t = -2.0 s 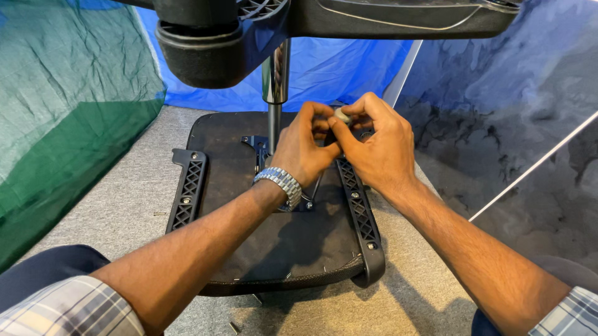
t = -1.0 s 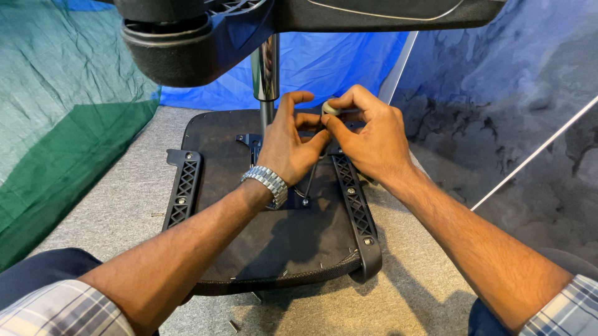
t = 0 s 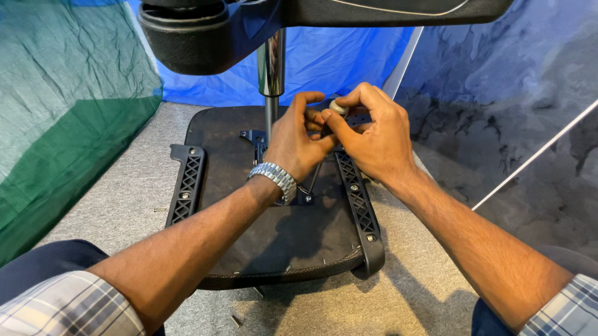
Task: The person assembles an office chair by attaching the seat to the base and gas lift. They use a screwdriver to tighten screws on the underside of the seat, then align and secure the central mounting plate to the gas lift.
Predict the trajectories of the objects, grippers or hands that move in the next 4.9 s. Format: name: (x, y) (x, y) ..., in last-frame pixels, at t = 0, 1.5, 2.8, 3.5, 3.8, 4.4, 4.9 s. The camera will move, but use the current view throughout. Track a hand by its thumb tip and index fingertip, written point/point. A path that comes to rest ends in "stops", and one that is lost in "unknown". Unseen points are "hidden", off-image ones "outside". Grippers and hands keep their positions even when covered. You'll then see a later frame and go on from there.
left hand: (335, 138)/(319, 93) (338, 132)/(329, 106) (342, 140)/(324, 110) (334, 138)/(325, 102) (334, 134)/(314, 101) (337, 139)/(324, 102) (335, 137)/(317, 99)

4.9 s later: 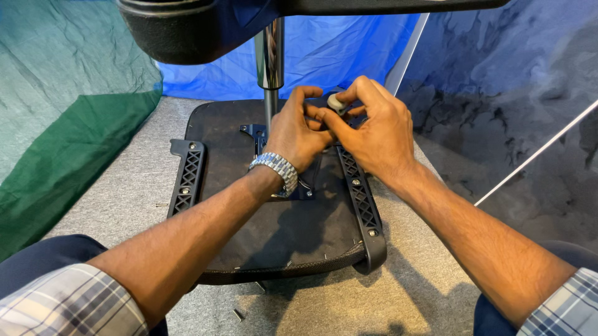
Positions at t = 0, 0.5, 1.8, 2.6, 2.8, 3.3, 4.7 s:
left hand: (336, 132)/(318, 92) (335, 132)/(319, 93) (337, 127)/(332, 109) (334, 129)/(326, 104) (336, 124)/(330, 105) (336, 123)/(326, 102) (337, 125)/(314, 81)

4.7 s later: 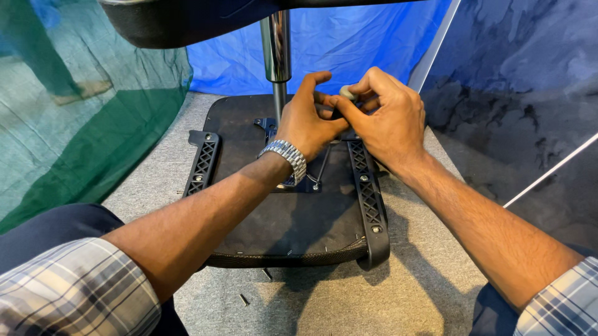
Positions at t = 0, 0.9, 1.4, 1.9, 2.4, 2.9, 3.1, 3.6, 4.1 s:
left hand: (347, 119)/(326, 76) (340, 117)/(322, 72) (341, 119)/(329, 83) (342, 123)/(328, 71) (339, 123)/(336, 97) (266, 127)/(269, 124) (262, 144)/(267, 140) (246, 178)/(252, 174) (251, 182)/(255, 177)
right hand: (336, 98)/(356, 96) (336, 98)/(350, 91) (339, 99)/(353, 91) (338, 99)/(352, 92) (342, 107)/(356, 84) (343, 107)/(353, 75) (341, 109)/(352, 77) (342, 113)/(356, 74) (343, 116)/(353, 78)

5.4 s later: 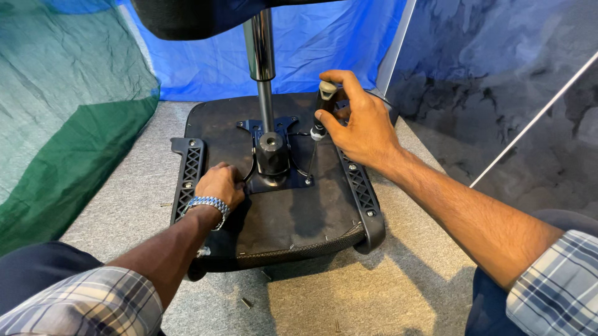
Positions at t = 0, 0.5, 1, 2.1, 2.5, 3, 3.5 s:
black-handled screwdriver with grey cap: (320, 127) (325, 128) (322, 129) (337, 164) (337, 210) (333, 242) (321, 252)
left hand: (239, 187)/(239, 182) (238, 188)/(239, 183) (241, 183)/(237, 179) (200, 178)/(179, 200) (206, 182)/(178, 205) (195, 166)/(178, 191) (191, 153)/(178, 176)
right hand: (319, 116)/(323, 77) (326, 115)/(334, 76) (320, 118)/(329, 78) (344, 134)/(344, 142) (340, 174)/(341, 187) (328, 215)/(337, 219) (310, 236)/(357, 235)

